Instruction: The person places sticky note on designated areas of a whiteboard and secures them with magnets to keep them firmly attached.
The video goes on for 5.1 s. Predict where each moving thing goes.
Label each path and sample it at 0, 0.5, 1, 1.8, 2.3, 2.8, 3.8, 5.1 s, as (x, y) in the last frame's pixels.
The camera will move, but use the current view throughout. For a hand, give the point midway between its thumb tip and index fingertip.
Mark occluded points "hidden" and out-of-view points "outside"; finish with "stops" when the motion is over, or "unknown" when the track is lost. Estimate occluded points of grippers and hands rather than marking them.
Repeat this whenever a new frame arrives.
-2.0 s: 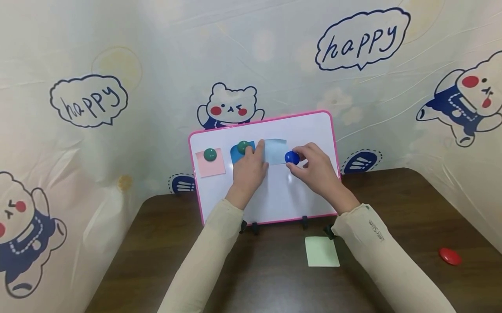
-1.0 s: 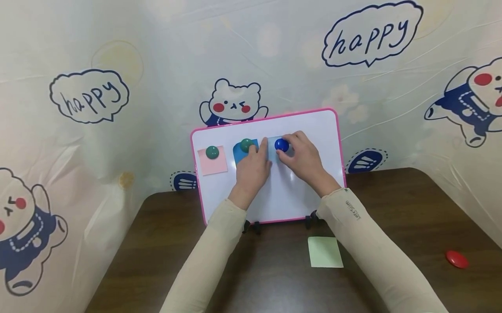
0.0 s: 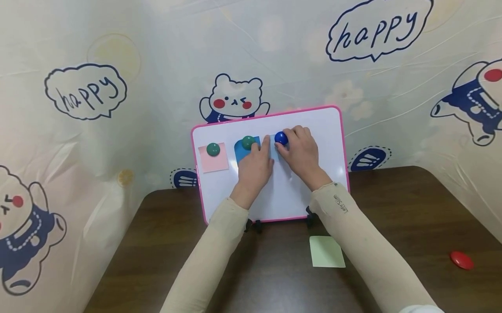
left hand: (264, 148) (265, 149) (265, 149) (265, 150) (266, 153) (267, 172) (278, 201) (305, 234)
right hand: (272, 137) (271, 137) (270, 137) (271, 138) (275, 141) (288, 158) (380, 210) (469, 256)

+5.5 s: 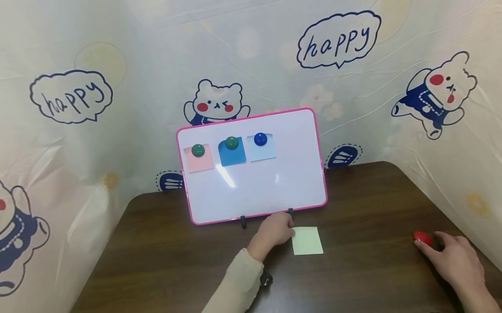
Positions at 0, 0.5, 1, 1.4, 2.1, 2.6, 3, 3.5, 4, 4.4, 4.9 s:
light green sticky note: (307, 241) (308, 240) (307, 233) (306, 228) (305, 221) (304, 216) (303, 213) (300, 201) (297, 183) (297, 174) (297, 168)
left hand: (285, 231) (284, 231) (286, 223) (286, 218) (285, 212) (283, 207) (282, 203) (279, 191) (276, 173) (276, 164) (275, 158)

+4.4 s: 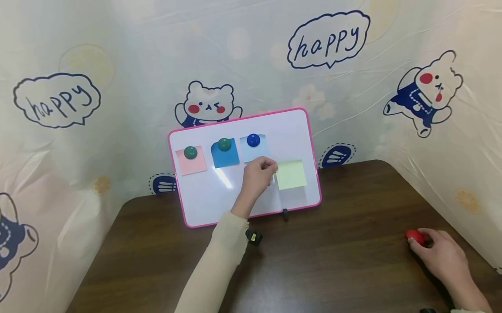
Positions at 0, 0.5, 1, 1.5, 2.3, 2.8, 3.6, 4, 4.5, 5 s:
light green sticky note: (290, 175) (290, 169) (289, 161) (286, 154) (286, 147) (288, 145) stops
left hand: (269, 165) (268, 159) (267, 152) (265, 144) (265, 139) stops

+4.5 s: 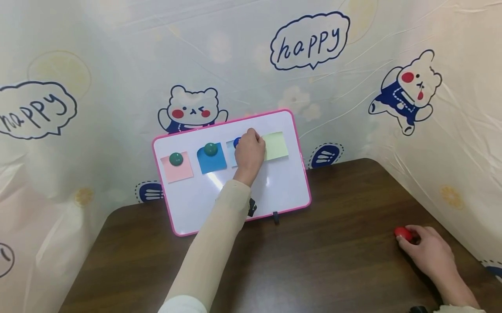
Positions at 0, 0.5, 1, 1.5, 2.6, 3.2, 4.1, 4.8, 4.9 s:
red round magnet: (404, 234) (403, 233) (403, 233) (404, 233) (403, 234) (403, 234) (386, 221) (350, 198) (345, 195)
right hand: (397, 233) (397, 232) (397, 232) (397, 232) (397, 232) (397, 232) (378, 222) (342, 199) (338, 197)

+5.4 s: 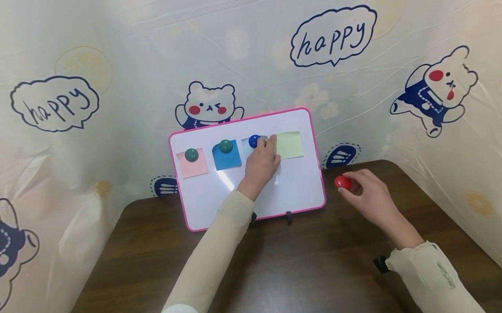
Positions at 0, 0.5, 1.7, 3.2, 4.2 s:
red round magnet: (343, 183) (324, 166) (304, 149) (292, 138) hidden
right hand: (335, 185) (316, 169) (295, 152) (283, 140) unknown

